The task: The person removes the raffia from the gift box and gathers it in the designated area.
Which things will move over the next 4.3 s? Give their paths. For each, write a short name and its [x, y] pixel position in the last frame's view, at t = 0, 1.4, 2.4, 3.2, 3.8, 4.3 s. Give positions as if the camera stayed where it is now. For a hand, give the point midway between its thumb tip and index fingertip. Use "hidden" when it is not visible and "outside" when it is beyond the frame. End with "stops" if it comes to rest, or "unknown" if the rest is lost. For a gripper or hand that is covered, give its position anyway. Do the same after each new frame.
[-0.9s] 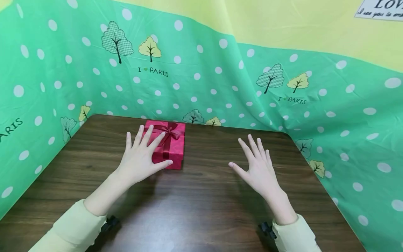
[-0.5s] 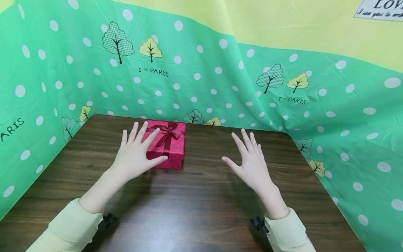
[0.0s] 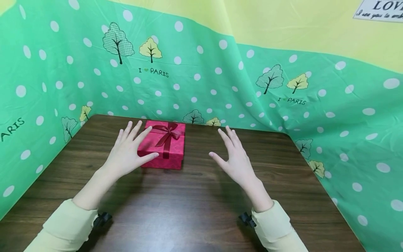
right hand: [220, 141] [185, 148] [181, 147] [183, 146] [185, 145] [186, 141]

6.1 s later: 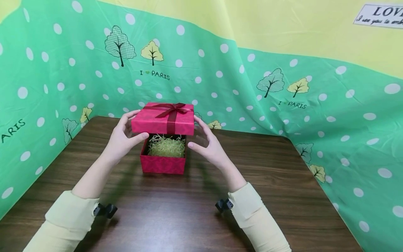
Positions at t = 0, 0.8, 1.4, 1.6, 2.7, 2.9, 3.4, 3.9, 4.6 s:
red gift box lid with ribbon bow: [164, 118] [160, 112] [153, 115] [150, 116] [139, 126] [137, 128] [129, 136] [120, 142] [106, 151]
left hand: [149, 122] [147, 122] [139, 122] [136, 123] [115, 129] [113, 128] [105, 132] [96, 135] [81, 144]
right hand: [197, 130] [195, 129] [186, 130] [184, 131] [172, 137] [168, 139] [160, 145] [149, 152] [136, 161]

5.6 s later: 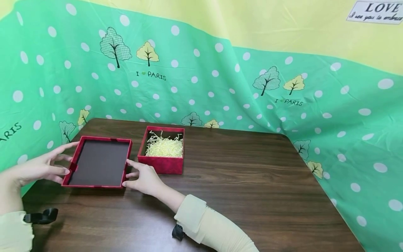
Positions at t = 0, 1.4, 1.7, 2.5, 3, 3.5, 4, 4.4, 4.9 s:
red gift box lid with ribbon bow: [99, 162] [107, 167] [100, 165] stops
left hand: [77, 155] [89, 161] [88, 154] [116, 138] [131, 138] [147, 141] [153, 143] [153, 143] unknown
right hand: [129, 172] [132, 177] [132, 175] [152, 150] [165, 139] [166, 144] [168, 147] [170, 149] [172, 151]

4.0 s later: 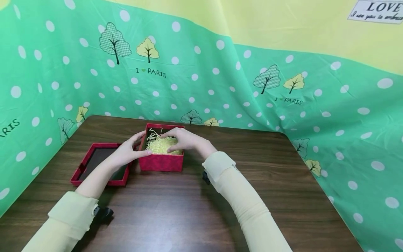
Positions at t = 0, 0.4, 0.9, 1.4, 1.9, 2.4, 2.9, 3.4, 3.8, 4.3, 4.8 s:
bunch of pale yellow raffia: [161, 145] [161, 145] [162, 145] [162, 144] [163, 144] [164, 142] [166, 139] [169, 134] [175, 131] [184, 129] [193, 126]
right hand: [169, 145] [170, 147] [172, 149] [172, 146] [171, 140] [172, 133] [174, 127] [179, 121] [186, 118] [197, 116] [211, 113]

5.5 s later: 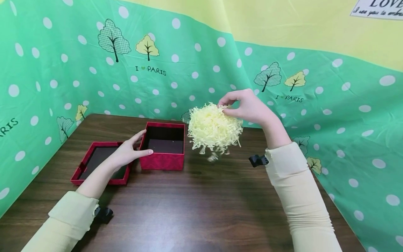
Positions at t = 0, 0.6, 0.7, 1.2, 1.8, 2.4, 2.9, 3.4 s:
bunch of pale yellow raffia: [214, 127] [227, 130] [230, 132] [242, 137] [242, 140] [239, 143] [236, 147] [236, 148]
right hand: [228, 109] [244, 114] [247, 116] [258, 123] [257, 128] [254, 133] [249, 139] [248, 141]

